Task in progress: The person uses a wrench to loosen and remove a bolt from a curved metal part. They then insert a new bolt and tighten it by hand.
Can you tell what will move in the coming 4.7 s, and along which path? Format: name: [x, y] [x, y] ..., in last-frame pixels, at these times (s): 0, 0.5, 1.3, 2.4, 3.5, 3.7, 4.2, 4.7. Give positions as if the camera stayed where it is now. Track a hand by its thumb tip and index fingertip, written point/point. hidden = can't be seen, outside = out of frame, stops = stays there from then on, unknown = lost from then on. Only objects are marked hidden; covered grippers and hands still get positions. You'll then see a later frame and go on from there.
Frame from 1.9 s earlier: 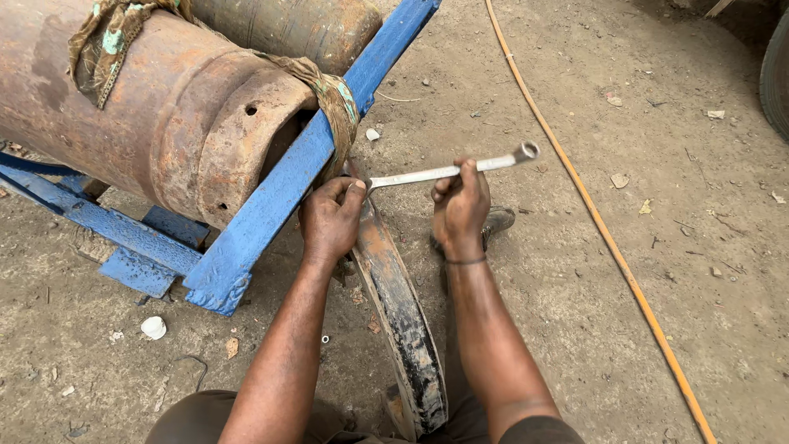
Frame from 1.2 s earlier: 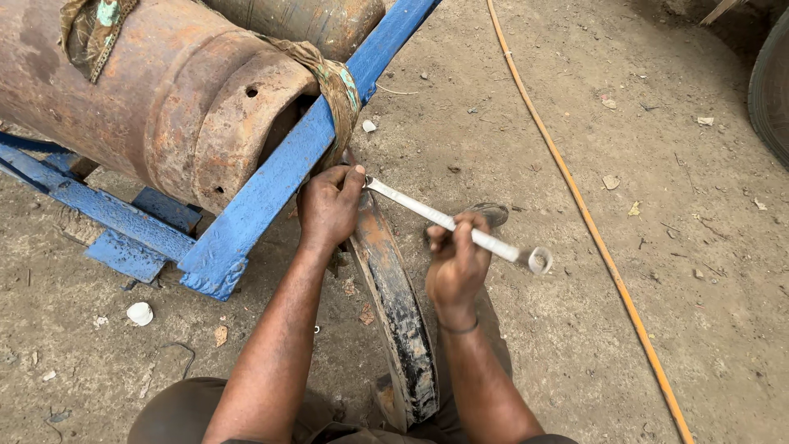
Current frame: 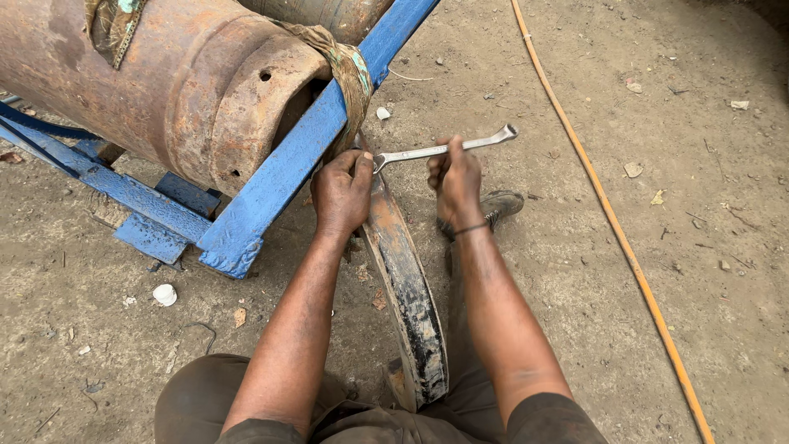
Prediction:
silver double-ended ring wrench: [441, 149] [446, 153] [437, 154] [437, 156] [451, 158] [455, 216] [447, 154] [453, 152]
left hand: [366, 155]/[369, 160] [367, 157]/[373, 165] [359, 160]/[364, 165] [361, 162]/[362, 164] [364, 157]/[369, 169] [368, 157]/[371, 176] [367, 160]/[368, 167] [372, 160]/[370, 166]
right hand: [458, 143]/[437, 151] [438, 228]/[429, 234] [415, 293]/[417, 304] [409, 302]/[408, 305] [447, 149]/[432, 155] [444, 198]/[431, 196] [466, 148]/[452, 146] [475, 147]/[461, 146]

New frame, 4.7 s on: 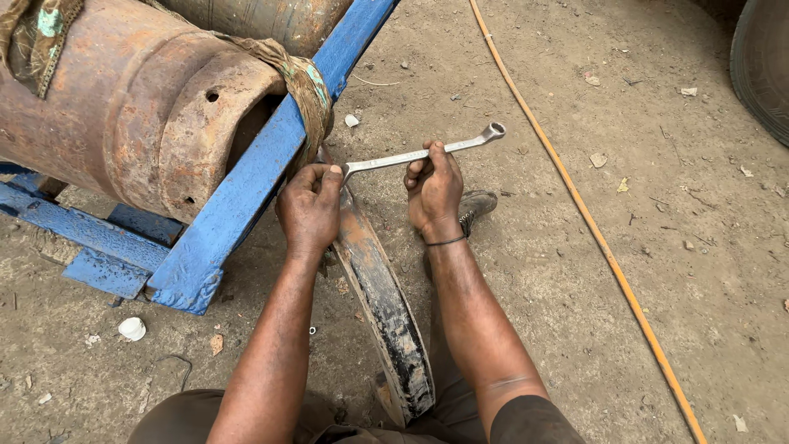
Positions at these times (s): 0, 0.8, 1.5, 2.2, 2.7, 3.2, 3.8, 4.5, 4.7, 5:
silver double-ended ring wrench: [419, 154] [422, 159] [382, 113] [429, 205] [398, 116] [412, 236] [398, 133] [425, 220] [412, 243] [374, 271]
left hand: [336, 171]/[335, 177] [334, 171]/[336, 180] [340, 172]/[338, 177] [335, 168]/[339, 185] [333, 168]/[337, 177] [334, 166]/[337, 194] [336, 169]/[336, 173] [335, 164]/[339, 184] [338, 163]/[336, 195] [338, 165]/[337, 196]
right hand: [440, 147]/[427, 148] [438, 152]/[422, 150] [355, 126]/[350, 144] [412, 189]/[394, 183] [395, 114]/[378, 118] [428, 246]/[416, 239] [424, 112]/[408, 114] [455, 224]/[443, 221] [435, 267]/[427, 251] [382, 338]/[386, 318]

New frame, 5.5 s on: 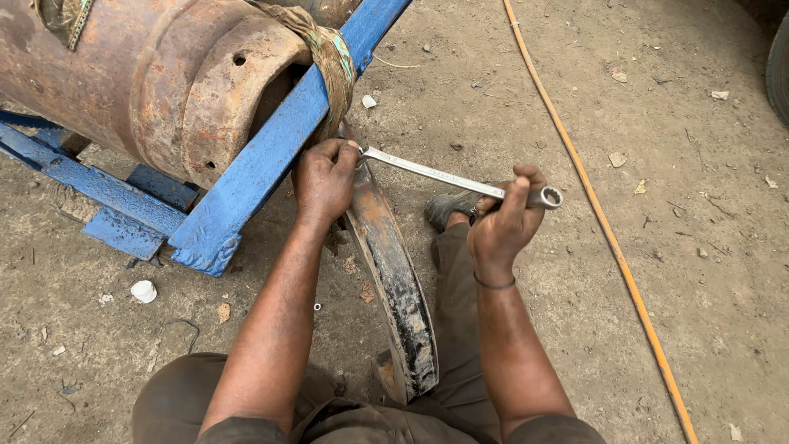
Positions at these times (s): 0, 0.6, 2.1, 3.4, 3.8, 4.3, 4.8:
silver double-ended ring wrench: [454, 180] [423, 115] [443, 170] [556, 261] [501, 282] [501, 317] [509, 274]
curved rusty metal leaf spring: [396, 274] [393, 276] [391, 277] [400, 279] [402, 273] [417, 258] [412, 257]
left hand: [352, 143]/[357, 156] [351, 150]/[352, 154] [352, 146]/[355, 157] [342, 206]/[343, 201] [357, 192]/[349, 178] [390, 171]/[377, 148] [386, 151]/[391, 156]
right hand: [524, 180]/[515, 171] [455, 79]/[442, 99] [434, 157]/[419, 149] [506, 253]/[497, 254] [469, 278]/[461, 278] [469, 310]/[465, 312] [501, 274]/[492, 275]

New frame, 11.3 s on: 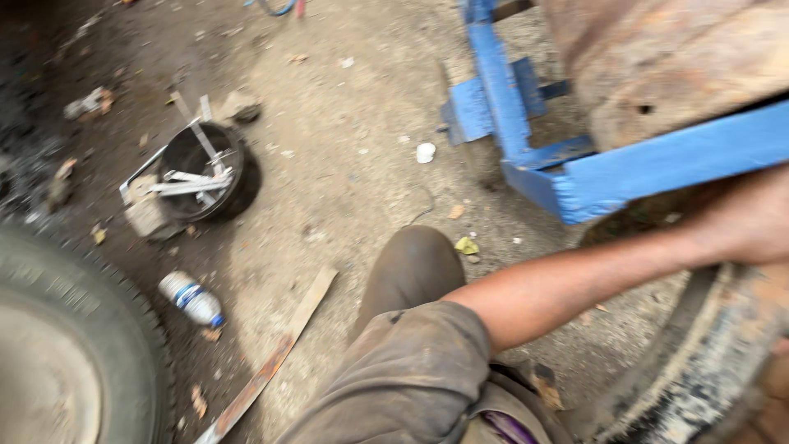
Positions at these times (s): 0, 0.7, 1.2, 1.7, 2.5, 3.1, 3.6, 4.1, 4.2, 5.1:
curved rusty metal leaf spring: [715, 339] [709, 334] [692, 324] [689, 319] [682, 320] [677, 323] [680, 326] [683, 323] [687, 325] [699, 331]
left hand: outside outside outside/[783, 185] outside/[788, 182] outside/[776, 186] outside/[771, 185] outside/[778, 181] outside/[776, 183] outside/[780, 183] outside
right hand: outside/[787, 298] outside outside outside outside outside outside outside outside outside

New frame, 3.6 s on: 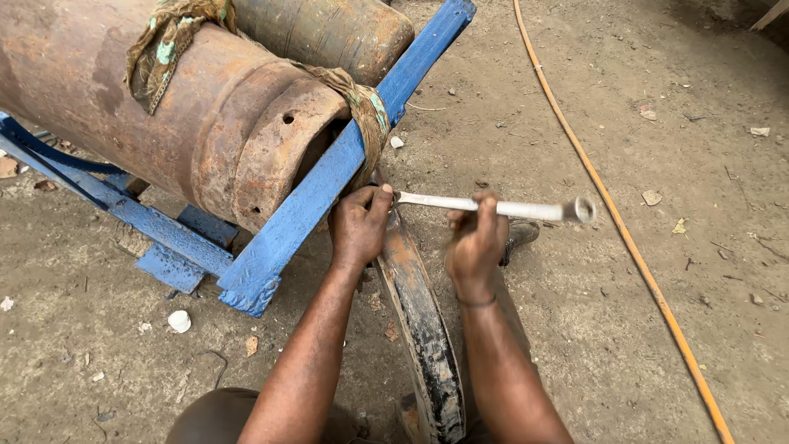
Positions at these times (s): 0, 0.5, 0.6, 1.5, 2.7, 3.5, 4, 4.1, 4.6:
silver double-ended ring wrench: [486, 207] [451, 149] [452, 142] [439, 136] [461, 261] [449, 280] [420, 276] [434, 265] [443, 315]
curved rusty metal leaf spring: [419, 316] [419, 313] [421, 311] [428, 310] [407, 271] [409, 284] [410, 280] [405, 282] [411, 298]
left hand: [386, 188]/[390, 202] [387, 189]/[389, 204] [390, 188]/[391, 203] [398, 184]/[397, 196] [374, 243]/[401, 238] [395, 251]/[407, 249] [396, 246]/[410, 246] [393, 248]/[410, 249] [394, 268]/[403, 262]
right hand: [489, 199]/[468, 199] [464, 136]/[444, 141] [447, 138]/[432, 147] [416, 148]/[404, 161] [428, 299]/[425, 293] [432, 332]/[434, 318] [407, 301]/[397, 300] [423, 291]/[413, 289] [451, 331]/[449, 330]

